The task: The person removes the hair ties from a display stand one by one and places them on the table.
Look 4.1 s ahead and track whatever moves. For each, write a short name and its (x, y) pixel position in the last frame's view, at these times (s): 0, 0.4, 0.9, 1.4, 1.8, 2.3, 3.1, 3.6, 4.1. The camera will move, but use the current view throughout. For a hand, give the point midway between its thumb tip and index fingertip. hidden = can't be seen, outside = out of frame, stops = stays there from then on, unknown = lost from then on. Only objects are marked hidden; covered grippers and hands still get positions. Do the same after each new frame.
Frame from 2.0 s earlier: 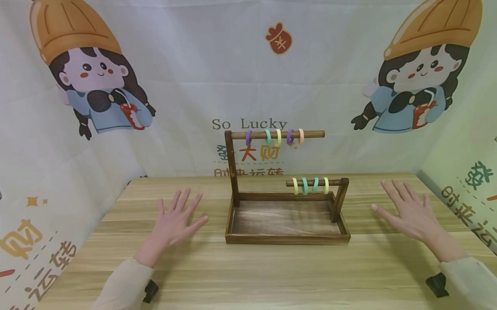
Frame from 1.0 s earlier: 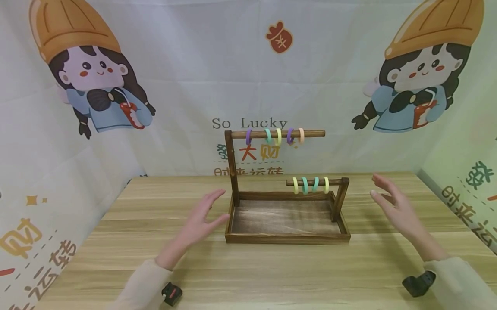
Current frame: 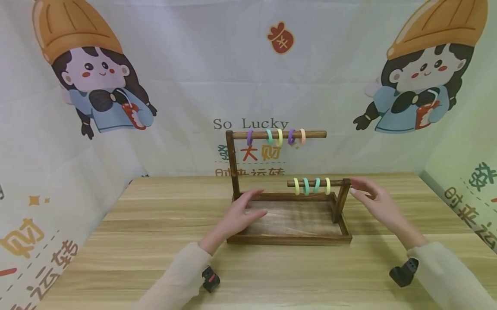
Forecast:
yellow hair tie: (297, 186) (297, 186) (297, 186) (297, 186) (297, 184) (296, 183) (285, 183) (282, 186) (276, 192)
left hand: (258, 196) (270, 191) (280, 187) (288, 181) (290, 181) (290, 181) (281, 180) (278, 184) (272, 188)

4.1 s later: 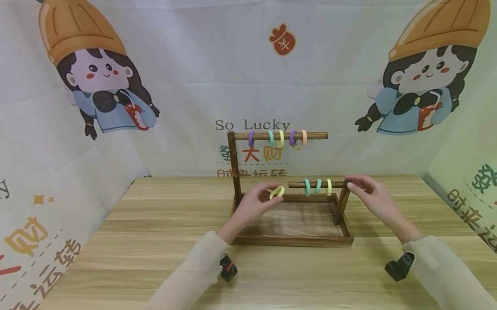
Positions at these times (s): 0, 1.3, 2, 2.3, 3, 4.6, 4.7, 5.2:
yellow hair tie: (277, 193) (264, 212) (257, 232) (253, 238) (237, 244) (200, 246) (199, 247) (196, 250)
left hand: (273, 189) (263, 209) (257, 227) (254, 233) (239, 239) (205, 240) (204, 241) (201, 246)

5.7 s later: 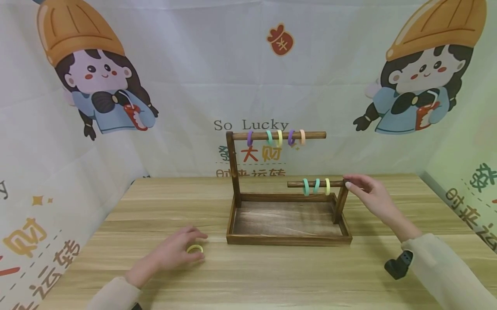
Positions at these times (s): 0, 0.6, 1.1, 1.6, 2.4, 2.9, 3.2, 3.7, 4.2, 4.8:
left hand: (205, 239) (229, 226) (248, 223) (256, 217) (265, 200) (269, 192) (274, 187) (285, 181) (292, 180) (296, 180)

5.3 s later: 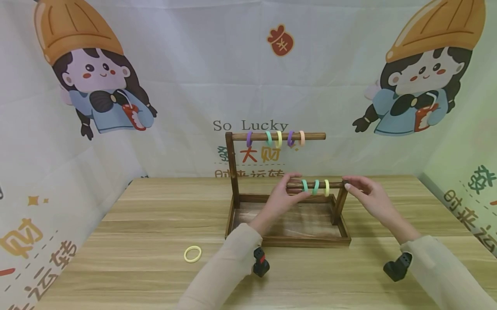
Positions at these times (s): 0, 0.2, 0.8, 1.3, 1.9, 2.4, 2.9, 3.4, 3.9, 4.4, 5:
mint green hair tie: (305, 186) (303, 185) (295, 184) (287, 184) (278, 187) (275, 193) (273, 201) (269, 211) (260, 229) (247, 241) (234, 253)
left hand: (297, 181) (296, 182) (288, 183) (280, 181) (273, 185) (270, 191) (268, 197) (265, 207) (258, 224) (247, 237) (235, 246)

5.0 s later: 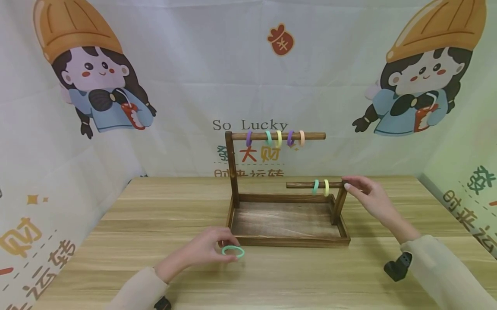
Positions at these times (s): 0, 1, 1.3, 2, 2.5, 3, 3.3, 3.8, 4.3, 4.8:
mint green hair tie: (233, 252) (214, 258) (214, 258) (217, 260) (217, 260) (217, 260) (217, 260) (217, 260) (217, 260) hidden
left hand: (234, 246) (216, 254) (215, 255) (219, 253) (232, 238) (251, 229) (258, 221) (263, 206) (267, 193) (281, 185)

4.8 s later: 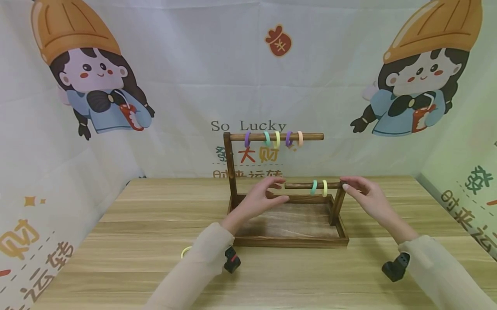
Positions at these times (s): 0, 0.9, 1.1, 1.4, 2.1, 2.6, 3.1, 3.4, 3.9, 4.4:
mint green hair tie: (315, 187) (315, 187) (315, 187) (315, 186) (315, 187) (306, 186) (297, 186) (292, 186) (284, 186) (274, 188)
left hand: (279, 186) (300, 181) (302, 181) (304, 183) (307, 186) (299, 185) (291, 185) (286, 186) (279, 186) (271, 186)

